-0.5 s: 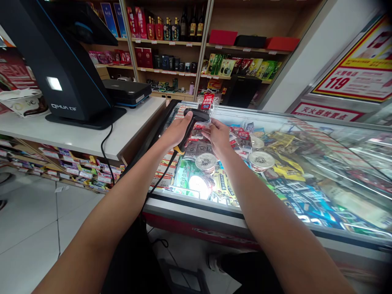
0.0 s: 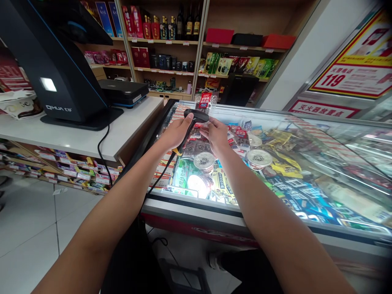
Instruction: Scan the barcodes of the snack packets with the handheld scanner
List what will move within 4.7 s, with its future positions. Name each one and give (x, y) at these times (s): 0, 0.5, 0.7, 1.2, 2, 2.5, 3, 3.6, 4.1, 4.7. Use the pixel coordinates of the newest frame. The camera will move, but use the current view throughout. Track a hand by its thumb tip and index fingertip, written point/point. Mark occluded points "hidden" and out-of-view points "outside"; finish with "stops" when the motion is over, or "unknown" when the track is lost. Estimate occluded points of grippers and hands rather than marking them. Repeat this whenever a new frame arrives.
black and yellow barcode scanner: (190, 123) (167, 109) (166, 107) (169, 108) (183, 115) (191, 122) (188, 119) (199, 116) (261, 126) (220, 146)
clear snack packet with red label: (204, 107) (238, 138) (226, 141) (226, 141) (226, 141) (226, 141) (226, 141) (226, 141) (226, 141) hidden
clear snack packet with red label: hidden (192, 148) (192, 148) (196, 147) (199, 113) (203, 110) (197, 118) (202, 122) (206, 127) (206, 127)
clear snack packet with red label: hidden hidden hidden hidden hidden hidden hidden hidden (187, 140) (187, 128)
left hand: (195, 112)/(190, 135) (164, 92)/(173, 113) (158, 90)/(171, 110) (164, 93)/(173, 112) (182, 99)/(184, 124) (192, 106)/(190, 132) (188, 103)/(187, 127) (202, 132)/(206, 117) (190, 147)/(179, 132) (179, 123)/(179, 113)
right hand: (207, 123)/(203, 118) (220, 120)/(222, 109) (196, 123)/(195, 118) (169, 143)/(179, 134) (201, 122)/(204, 118) (205, 123)/(208, 116) (203, 124)/(205, 119) (201, 114)/(193, 126) (254, 114)/(254, 122) (208, 144)/(211, 152)

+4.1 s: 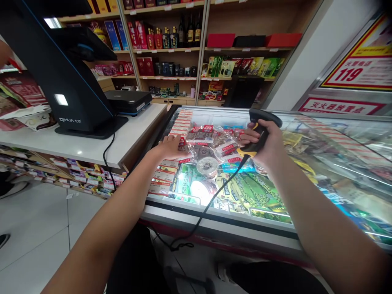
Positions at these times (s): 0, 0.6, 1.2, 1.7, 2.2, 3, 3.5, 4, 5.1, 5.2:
black and yellow barcode scanner: (262, 131) (220, 152) (219, 152) (234, 140) (234, 140) (227, 146) (227, 145) (228, 145) (232, 140) (232, 140)
clear snack packet with red label: (204, 134) (204, 134) (204, 134) (204, 134) (209, 137) (189, 122) (188, 123) (169, 146) (175, 147) (175, 147)
clear snack packet with red label: (183, 149) (181, 138) (178, 136) (170, 145) (178, 153) (178, 153) (178, 153) hidden hidden hidden
clear snack packet with red label: (193, 133) (193, 133) (193, 133) (193, 133) (193, 133) (193, 133) (193, 133) (193, 133) (205, 133) (206, 130)
left hand: (191, 153)/(181, 138) (179, 129)/(180, 119) (177, 123)/(176, 116) (166, 135)/(170, 132) (203, 140)/(199, 131) (187, 129)/(186, 126) (183, 129)/(183, 127) (169, 147)/(159, 143) (198, 140)/(203, 141) (198, 136)/(202, 141)
right hand: (254, 118)/(255, 126) (207, 151)/(211, 158) (205, 152)/(215, 158) (224, 133)/(226, 141) (222, 133)/(225, 141) (214, 142)/(218, 150) (212, 142)/(219, 151) (217, 139)/(219, 146) (225, 133)/(220, 134) (224, 133)/(220, 134)

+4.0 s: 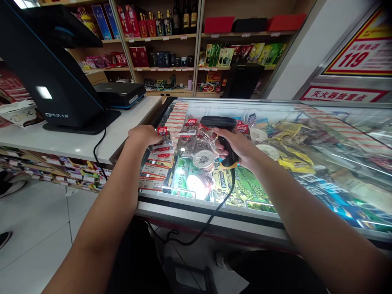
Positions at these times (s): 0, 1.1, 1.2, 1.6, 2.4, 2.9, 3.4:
black and yellow barcode scanner: (224, 136) (228, 131) (229, 131) (222, 133) (227, 132) (232, 133) (224, 133)
clear snack packet with red label: (190, 127) (200, 124) (201, 121) (188, 121) (172, 121) (161, 136) (161, 136)
clear snack packet with red label: hidden hidden hidden hidden (205, 131) (208, 133) (197, 126)
left hand: (164, 140)/(154, 137) (193, 132)/(198, 133) (192, 127)/(197, 133) (189, 121)/(187, 113) (170, 119)/(162, 107) (203, 141)/(202, 135) (199, 127)/(197, 124)
right hand: (212, 130)/(214, 138) (221, 123)/(216, 125) (220, 124)/(215, 125) (211, 131)/(207, 128) (217, 132)/(215, 134) (221, 133)/(223, 138) (214, 133)/(213, 135)

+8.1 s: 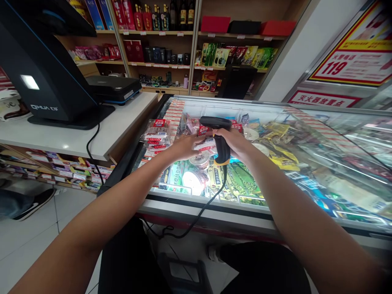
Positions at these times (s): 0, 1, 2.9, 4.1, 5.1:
black and yellow barcode scanner: (220, 136) (218, 137) (223, 130) (230, 136) (229, 127)
clear snack packet with red label: (202, 138) (175, 109) (188, 118) (191, 137) (185, 137)
clear snack packet with red label: hidden hidden (212, 138) (212, 138) (211, 131)
left hand: (201, 153)/(206, 137) (175, 111)/(174, 102) (185, 111)/(178, 102) (189, 140)/(196, 132) (214, 149)/(201, 132)
right hand: (211, 132)/(209, 133) (208, 137)/(212, 142) (213, 127)/(211, 128) (221, 132)/(225, 138) (220, 125)/(217, 126)

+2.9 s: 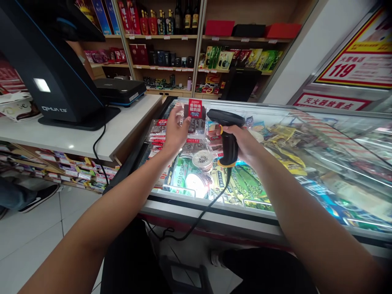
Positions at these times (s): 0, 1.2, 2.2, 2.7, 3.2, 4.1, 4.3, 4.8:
black and yellow barcode scanner: (228, 132) (235, 139) (235, 130) (227, 136) (229, 136) (236, 136) (234, 134) (237, 128)
clear snack packet with red label: (194, 121) (196, 139) (191, 139) (191, 139) (191, 139) hidden hidden hidden
clear snack packet with red label: (216, 140) (216, 140) (216, 133) (185, 107) (188, 113) (193, 139) stops
left hand: (190, 113)/(183, 104) (193, 142)/(200, 134) (218, 151)/(206, 134) (183, 111)/(184, 108) (184, 114)/(184, 109) (210, 147)/(203, 134) (211, 149)/(210, 138) (214, 152)/(215, 141)
right hand: (218, 130)/(216, 130) (225, 134)/(229, 140) (225, 128)/(222, 128) (217, 135)/(220, 137) (219, 133)/(221, 136) (227, 131)/(228, 135) (226, 129)/(226, 130) (233, 122)/(229, 125)

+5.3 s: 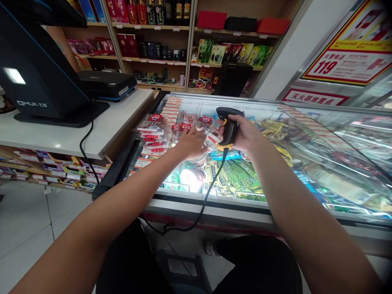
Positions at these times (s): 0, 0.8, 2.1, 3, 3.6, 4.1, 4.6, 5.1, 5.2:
black and yellow barcode scanner: (230, 123) (234, 124) (226, 129) (244, 129) (252, 118) (235, 118) (223, 135) (225, 132) (235, 124)
clear snack packet with red label: (206, 129) (214, 128) (185, 105) (189, 129) (187, 140) stops
clear snack packet with red label: hidden hidden hidden (227, 133) (226, 125) (209, 129) (179, 109) (183, 113) (185, 119)
left hand: (210, 146)/(208, 136) (216, 154)/(221, 137) (178, 111)/(177, 106) (193, 135)/(187, 120) (169, 124)/(156, 120) unknown
right hand: (226, 117)/(223, 118) (227, 117)/(221, 121) (217, 129)/(219, 130) (234, 129)/(238, 128) (244, 116)/(244, 114) (225, 120)/(225, 114) (212, 134)/(218, 136) (214, 130)/(218, 131) (226, 121)/(225, 124)

